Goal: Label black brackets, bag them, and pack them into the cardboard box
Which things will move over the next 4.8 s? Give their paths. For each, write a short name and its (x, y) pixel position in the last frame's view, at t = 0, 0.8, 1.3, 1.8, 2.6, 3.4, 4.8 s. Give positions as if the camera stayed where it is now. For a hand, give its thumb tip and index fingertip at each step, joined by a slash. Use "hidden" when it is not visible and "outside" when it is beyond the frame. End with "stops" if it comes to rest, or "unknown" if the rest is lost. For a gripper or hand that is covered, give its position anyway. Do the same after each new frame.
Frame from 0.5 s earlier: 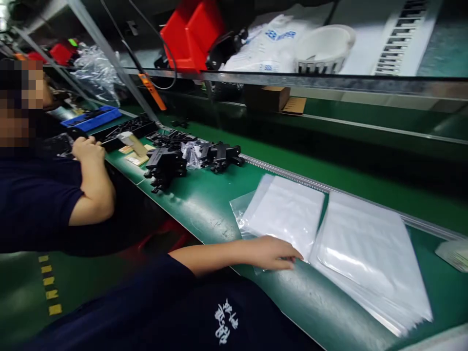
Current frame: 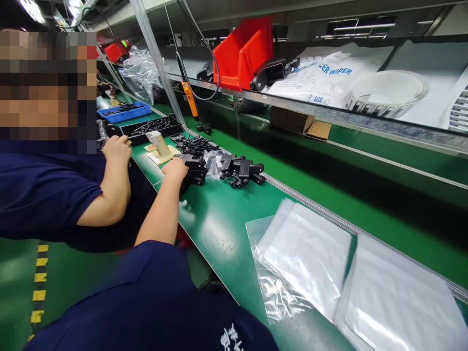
black bracket: (192, 164) (322, 310) (331, 320) (338, 323) (316, 310) (326, 300) (315, 263)
left hand: (191, 161)/(184, 163) (309, 281)/(315, 282) (320, 302)/(314, 283) (302, 308)/(331, 302) (294, 313)/(302, 277) (308, 270)/(311, 265) (293, 231)/(298, 241)

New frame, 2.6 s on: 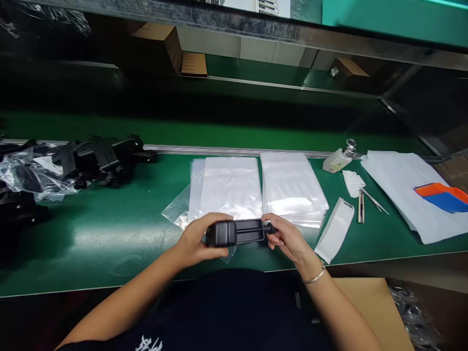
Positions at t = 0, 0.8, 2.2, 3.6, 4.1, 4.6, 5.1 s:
black bracket: (238, 232) (244, 218) (226, 200) (266, 219) (255, 219) (246, 219) (240, 222)
left hand: (228, 246)/(225, 216) (225, 208)/(231, 201) (207, 185)/(217, 190) (258, 231)/(259, 183) (249, 196)/(257, 186) (232, 229)/(233, 193) (226, 205)/(239, 217)
right hand: (272, 216)/(261, 221) (279, 213)/(271, 214) (238, 249)/(229, 237) (281, 207)/(266, 208) (267, 223)/(265, 210) (284, 225)/(280, 206) (265, 220)/(267, 213)

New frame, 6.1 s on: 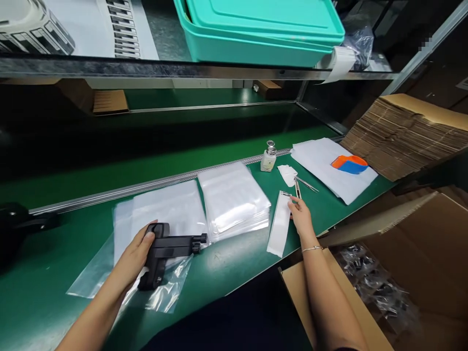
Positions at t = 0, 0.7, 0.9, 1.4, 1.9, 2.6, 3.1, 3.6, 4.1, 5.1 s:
black bracket: (167, 251) (162, 253) (162, 253) (162, 253) (162, 253) (169, 255) (161, 262) (159, 262) (163, 261) (189, 243)
white label backing strip: (280, 223) (239, 254) (239, 259) (247, 251) (275, 260) (285, 224) stops
small barcode label: (286, 195) (237, 225) (246, 233) (249, 233) (314, 180) (229, 224) (184, 258) (184, 258) (187, 256) (201, 234)
left hand: (154, 228)/(158, 222) (237, 232)/(237, 225) (239, 242)/(242, 232) (244, 240)/(243, 234) (248, 271)/(249, 227) (157, 255)/(164, 233) (170, 264)/(177, 240) (168, 265)/(172, 240) (171, 270)/(180, 261) (179, 256)/(177, 234)
right hand: (288, 201)/(289, 198) (254, 236)/(252, 223) (250, 235)/(247, 226) (263, 238)/(261, 239) (291, 213)/(302, 190) (233, 217)/(235, 223) (188, 248)/(192, 255) (188, 248)/(192, 256) (199, 253)/(195, 235) (212, 242)/(216, 219)

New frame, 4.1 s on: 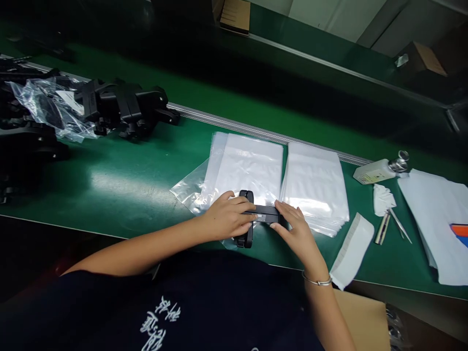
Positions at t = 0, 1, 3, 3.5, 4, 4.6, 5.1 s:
black bracket: (254, 214) (286, 217) (312, 248) (306, 251) (253, 214) (250, 200) (232, 205)
clear plastic bag: (201, 195) (201, 195) (206, 182) (202, 184) (210, 188) (235, 194) (238, 210)
small barcode label: (263, 219) (284, 210) hidden hidden (253, 210) (253, 196) (234, 199)
left hand: (251, 223)/(255, 219) (250, 210)/(256, 192) (233, 208)/(234, 212) (224, 210)/(226, 215) (226, 222)/(229, 226) (264, 226)/(262, 232) (296, 263)/(290, 260)
right hand: (272, 223)/(273, 205) (303, 230)/(316, 212) (321, 233)/(305, 210) (318, 237)/(301, 210) (269, 222)/(274, 209) (264, 213)/(265, 201) (252, 211)/(251, 196)

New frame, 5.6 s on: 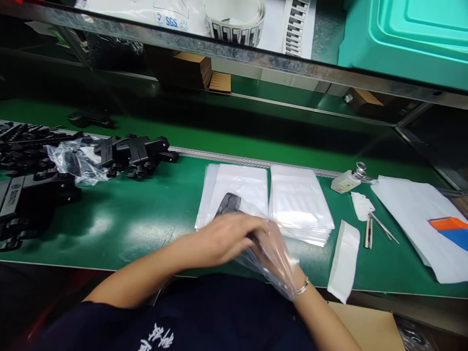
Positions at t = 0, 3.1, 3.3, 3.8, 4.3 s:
black bracket: (23, 194) (194, 202) (228, 218) (245, 223) (240, 221)
left hand: (253, 244)/(266, 234) (220, 210)/(230, 196) (235, 230)/(243, 212) (237, 229)/(237, 211) (237, 239)/(239, 202)
right hand: (245, 240)/(239, 225) (250, 243)/(252, 217) (254, 238)/(260, 207) (278, 223)/(268, 231) (278, 232)/(279, 220)

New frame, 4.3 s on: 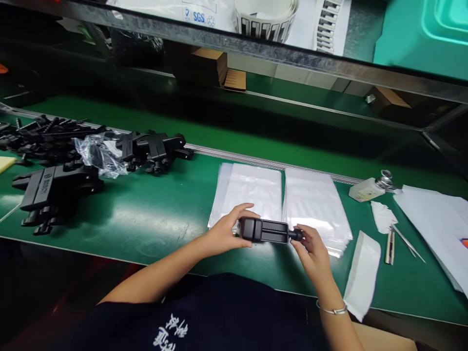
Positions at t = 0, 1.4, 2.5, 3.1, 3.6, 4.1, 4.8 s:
black bracket: (265, 231) (256, 225) (249, 207) (269, 221) (270, 241) (269, 237) (249, 234)
left hand: (252, 245)/(254, 205) (243, 205)/(246, 208) (231, 187)/(242, 194) (251, 205)/(256, 193) (268, 218)/(274, 207) (252, 242)/(258, 212) (255, 208)/(266, 213)
right hand: (293, 240)/(294, 226) (287, 235)/(282, 228) (272, 242)/(269, 225) (290, 226)/(288, 214) (281, 232)/(261, 224) (304, 240)/(289, 218) (249, 247)/(261, 235)

